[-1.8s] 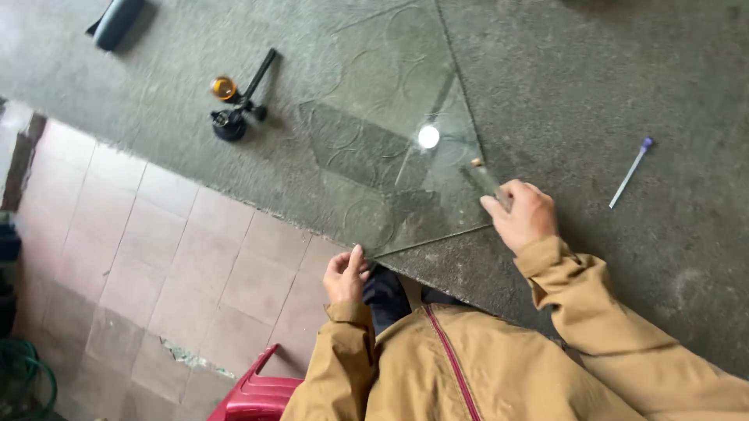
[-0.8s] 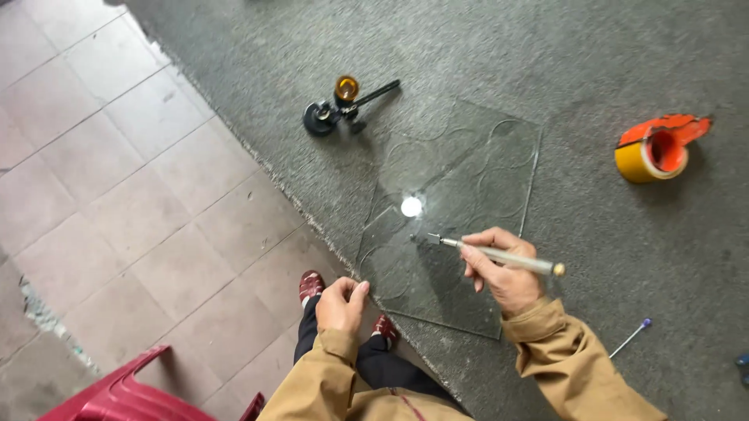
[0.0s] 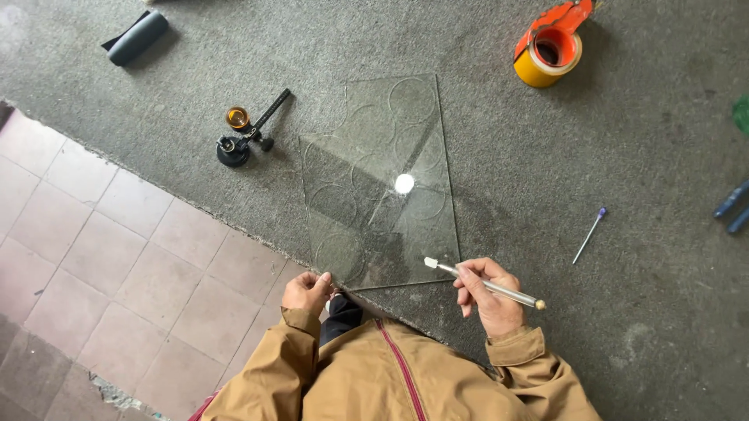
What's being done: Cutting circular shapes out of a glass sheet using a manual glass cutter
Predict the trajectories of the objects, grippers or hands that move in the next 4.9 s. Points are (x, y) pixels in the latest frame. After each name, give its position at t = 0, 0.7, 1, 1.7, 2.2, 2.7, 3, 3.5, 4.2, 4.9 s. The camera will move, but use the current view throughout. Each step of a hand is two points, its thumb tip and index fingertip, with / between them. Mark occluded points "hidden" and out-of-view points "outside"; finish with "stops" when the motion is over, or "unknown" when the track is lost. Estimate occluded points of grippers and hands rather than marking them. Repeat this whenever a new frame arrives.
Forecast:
pen-style glass cutter with brass end: (485, 284) (457, 275) (378, 234) (340, 219) (338, 225) (358, 228) (365, 230) (402, 273) (386, 284) (440, 332)
right hand: (461, 270)/(458, 269) (425, 270)/(425, 270) (354, 242)/(349, 236) (320, 230)/(319, 227) (316, 235)/(323, 233) (336, 236)/(344, 234) (341, 236)/(351, 235) (378, 259)/(384, 271) (365, 265)/(377, 277) (416, 314)/(425, 324)

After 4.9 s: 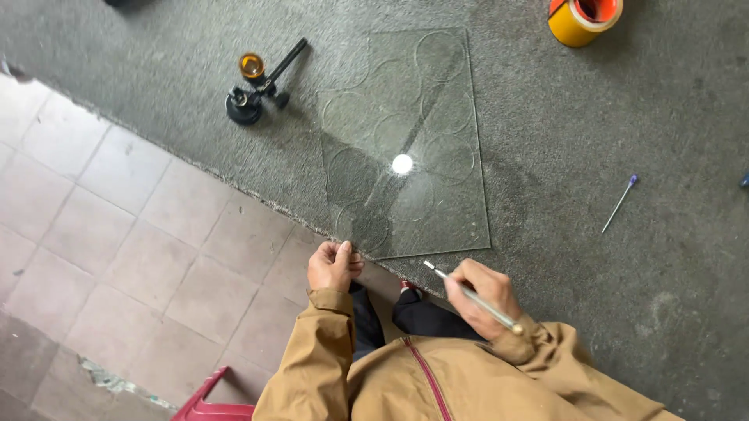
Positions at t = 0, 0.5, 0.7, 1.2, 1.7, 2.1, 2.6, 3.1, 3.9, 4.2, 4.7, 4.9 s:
large glass sheet scored with circles: (406, 150) (404, 160) (399, 165) (393, 172) (392, 180) (392, 181) (393, 189) (399, 197) (401, 180) stops
pen-style glass cutter with brass end: (473, 297) (472, 329) (448, 349) (443, 365) (406, 308) (403, 304) (388, 297) (356, 281) (464, 404) outside (690, 376) (690, 353)
small round glass piece: hidden hidden hidden hidden hidden hidden hidden hidden (409, 322) (511, 293) (547, 289) (558, 292)
left hand: (347, 243)/(346, 251) (355, 277)/(348, 273) (351, 272)/(349, 277) (325, 270)/(328, 268) (319, 271)/(323, 270) (320, 272)/(324, 269) (309, 279)/(313, 274) (343, 289)/(341, 292) (391, 336)/(393, 329) (505, 312)/(497, 293) (539, 332)/(522, 334) (527, 315)/(519, 301)
right hand: (447, 279)/(457, 290) (468, 342)/(473, 339) (454, 370)/(447, 336) (436, 358)/(417, 358) (418, 307)/(401, 297) (419, 300)/(398, 292) (400, 299)/(395, 296) (377, 284)/(359, 280) (468, 409)/(463, 399) outside/(601, 409) (692, 365)/(677, 347) (670, 350)/(660, 340)

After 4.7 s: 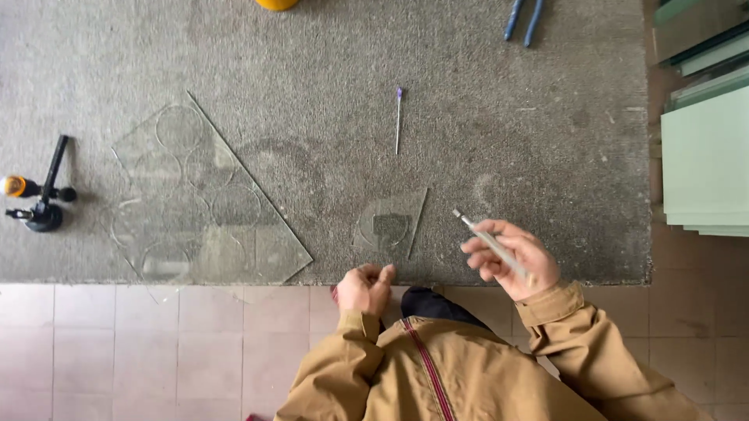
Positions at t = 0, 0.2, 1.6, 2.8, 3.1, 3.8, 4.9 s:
pen-style glass cutter with brass end: (494, 246) (491, 224) (452, 229) (525, 263) (463, 338) (498, 382) (493, 372)
small round glass piece: (390, 225) (395, 224) (400, 221) (403, 231) (401, 295) (409, 334) (411, 317)
left hand: (395, 267)/(388, 275) (376, 258)/(362, 250) (385, 228)/(359, 216) (392, 233)/(389, 234) (388, 293)/(385, 292) (405, 351)/(398, 350) (420, 334)/(404, 346)
right hand: (489, 235)/(478, 225) (471, 231)/(467, 225) (431, 225)/(430, 222) (494, 269)/(491, 265) (471, 337)/(465, 350) (504, 386)/(500, 394) (495, 386)/(489, 390)

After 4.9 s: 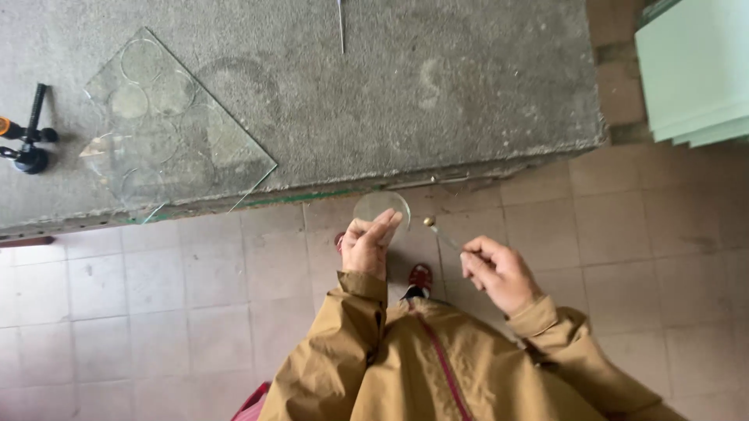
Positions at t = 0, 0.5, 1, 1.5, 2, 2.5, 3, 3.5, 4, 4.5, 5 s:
large glass sheet scored with circles: (173, 129) (173, 129) (173, 129) (180, 141) (204, 139) (199, 132) (192, 127) (188, 127) (189, 131) (194, 128) (196, 129)
pen-style glass cutter with brass end: (462, 249) (438, 214) (411, 176) (341, 104) (283, 99) (107, 152) (95, 166) (104, 173) (109, 166) (117, 159) (181, 179)
small round glass piece: (382, 218) (388, 100) (373, 104) stops
left hand: (387, 223)/(373, 238) (378, 108)/(378, 99) (247, 137)/(231, 120) (134, 223)/(151, 232) (188, 217)/(187, 228) (184, 212)/(184, 218) (173, 211)/(175, 217) (170, 212)/(172, 218) (169, 212)/(171, 219) (174, 212)/(176, 218) (189, 209)/(192, 216)

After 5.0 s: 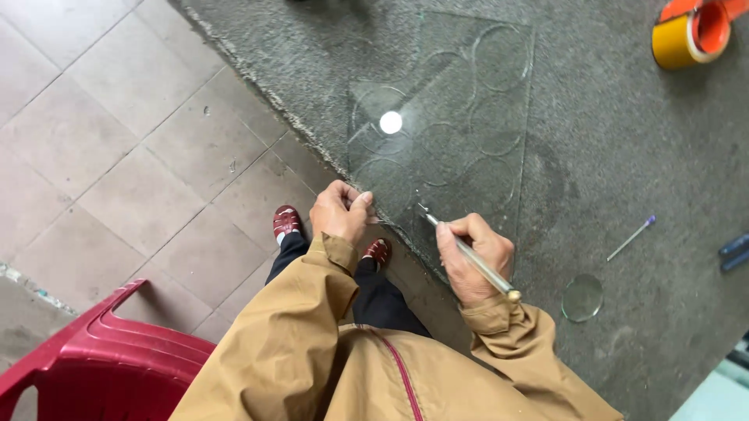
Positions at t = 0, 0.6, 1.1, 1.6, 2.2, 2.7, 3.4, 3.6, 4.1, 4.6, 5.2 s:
large glass sheet scored with circles: (451, 134) (446, 138) (450, 142) (453, 161) (440, 167) (432, 174) (429, 177) (430, 176) (431, 176) (435, 182) (439, 180)
pen-style glass cutter with brass end: (468, 251) (449, 249) (436, 262) (426, 382) (427, 405) (379, 340) (379, 291) (380, 287) (376, 275) (343, 236) (344, 238)
left hand: (376, 198)/(369, 204) (374, 198)/(366, 205) (370, 197)/(360, 206) (362, 199)/(351, 209) (352, 219)/(344, 221) (347, 224)/(339, 224) (344, 224)/(337, 223) (345, 226)/(339, 226) (346, 231)/(341, 231) (347, 234)/(347, 236) (348, 235)/(348, 237)
right hand: (445, 225)/(449, 235) (432, 218)/(437, 233) (425, 227)/(428, 245) (397, 347)/(400, 342) (426, 406)/(433, 389) (388, 350)/(387, 342) (393, 313)/(384, 292) (394, 311)/(385, 290) (388, 297)/(378, 281) (363, 256)/(352, 241) (365, 260)/(354, 245)

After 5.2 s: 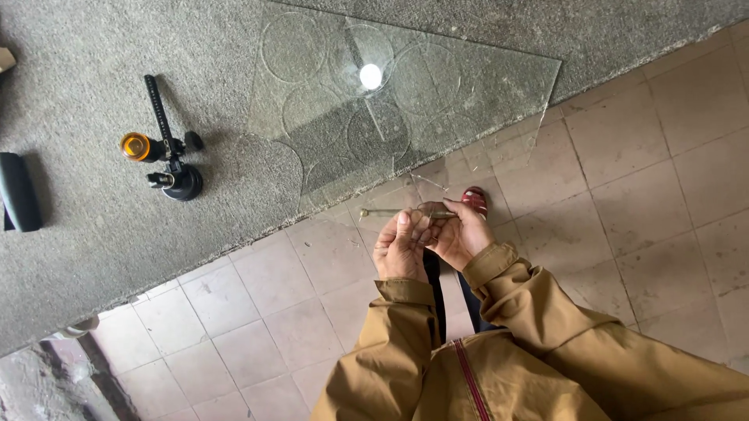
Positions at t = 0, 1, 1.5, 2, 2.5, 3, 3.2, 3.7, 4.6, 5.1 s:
pen-style glass cutter with brass end: (415, 214) (419, 219) (432, 206) (596, 276) outside outside outside outside outside outside
small round glass piece: hidden hidden (412, 212) (426, 227) (557, 103) outside outside outside outside outside
left hand: (405, 217)/(410, 216) (404, 219)/(410, 218) (426, 230)/(433, 231) (451, 251)/(448, 242) (553, 139)/(552, 131) outside outside outside outside outside
right hand: (446, 203)/(426, 208) (451, 202)/(432, 207) (462, 202)/(438, 213) (616, 255)/(604, 269) (745, 173)/(720, 167) outside outside outside outside outside

